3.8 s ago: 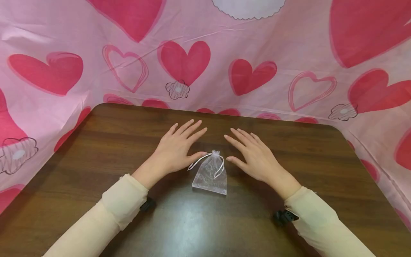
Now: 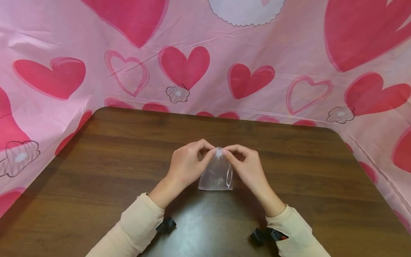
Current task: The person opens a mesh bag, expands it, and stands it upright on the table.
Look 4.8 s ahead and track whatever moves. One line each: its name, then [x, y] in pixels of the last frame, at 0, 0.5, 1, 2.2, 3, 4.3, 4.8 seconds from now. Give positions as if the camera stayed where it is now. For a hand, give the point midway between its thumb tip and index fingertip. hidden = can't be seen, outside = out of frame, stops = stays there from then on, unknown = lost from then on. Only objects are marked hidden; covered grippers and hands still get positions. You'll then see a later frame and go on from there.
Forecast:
sheer white mesh drawstring bag: [216, 172] [217, 174] [216, 173] [217, 167] [219, 162] stops
left hand: [214, 151] [213, 152] [211, 148] [206, 143] [205, 142] [204, 145] [203, 145]
right hand: [222, 152] [223, 154] [226, 152] [232, 148] [237, 146] [241, 149] [241, 148]

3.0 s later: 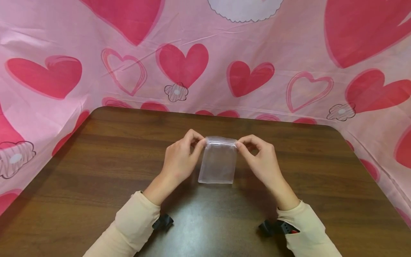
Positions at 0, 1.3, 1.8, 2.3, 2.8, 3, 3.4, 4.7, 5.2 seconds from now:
sheer white mesh drawstring bag: [218, 161] [220, 161] [219, 160] [220, 156] [218, 149] [220, 150] [221, 148] [230, 129] [235, 144]
left hand: [204, 141] [203, 144] [202, 144] [207, 150] [204, 145] [203, 143] [207, 147] [208, 142] [212, 147]

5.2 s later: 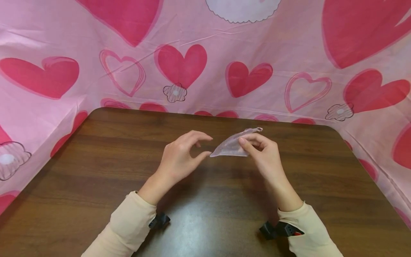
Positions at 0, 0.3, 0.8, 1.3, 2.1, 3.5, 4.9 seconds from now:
sheer white mesh drawstring bag: [234, 145] [232, 144] [223, 149] [225, 150] [225, 159] [222, 165] [218, 166]
left hand: [210, 147] [216, 152] [208, 145] [207, 146] [214, 152] [218, 159] [219, 155]
right hand: [241, 140] [238, 141] [237, 145] [245, 137] [232, 149] [226, 155] [222, 155]

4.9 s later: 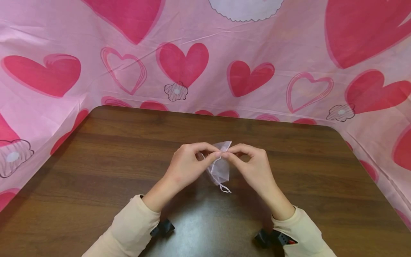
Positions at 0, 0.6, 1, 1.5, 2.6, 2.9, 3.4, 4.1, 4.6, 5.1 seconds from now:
sheer white mesh drawstring bag: [219, 165] [222, 155] [220, 155] [222, 157] [220, 160] [222, 161] [216, 158] [221, 159] [217, 160] [220, 156]
left hand: [220, 154] [216, 150] [217, 152] [217, 153] [217, 150] [220, 151] [216, 150] [215, 152] [213, 150] [211, 148]

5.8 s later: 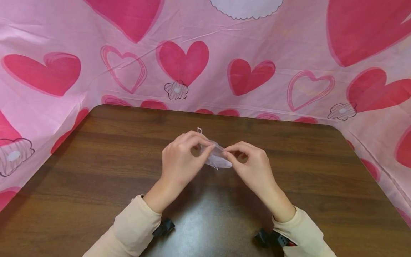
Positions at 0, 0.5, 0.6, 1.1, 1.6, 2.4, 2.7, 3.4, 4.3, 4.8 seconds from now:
sheer white mesh drawstring bag: [216, 155] [218, 162] [217, 161] [219, 165] [213, 157] [219, 153] [218, 156] stops
left hand: [213, 145] [217, 153] [215, 151] [218, 154] [208, 148] [209, 144] [216, 147] [212, 145] [220, 150] [215, 148]
right hand: [224, 154] [224, 156] [223, 156] [223, 155] [221, 153] [231, 149] [229, 151] [227, 153] stops

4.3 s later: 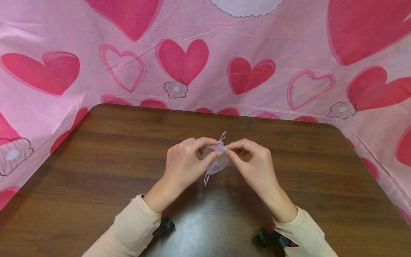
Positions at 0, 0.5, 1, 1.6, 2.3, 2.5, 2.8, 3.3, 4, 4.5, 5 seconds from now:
left hand: [219, 149] [215, 148] [214, 151] [206, 145] [213, 146] [212, 148] [208, 146] [204, 146] [208, 146] [214, 152] [208, 148]

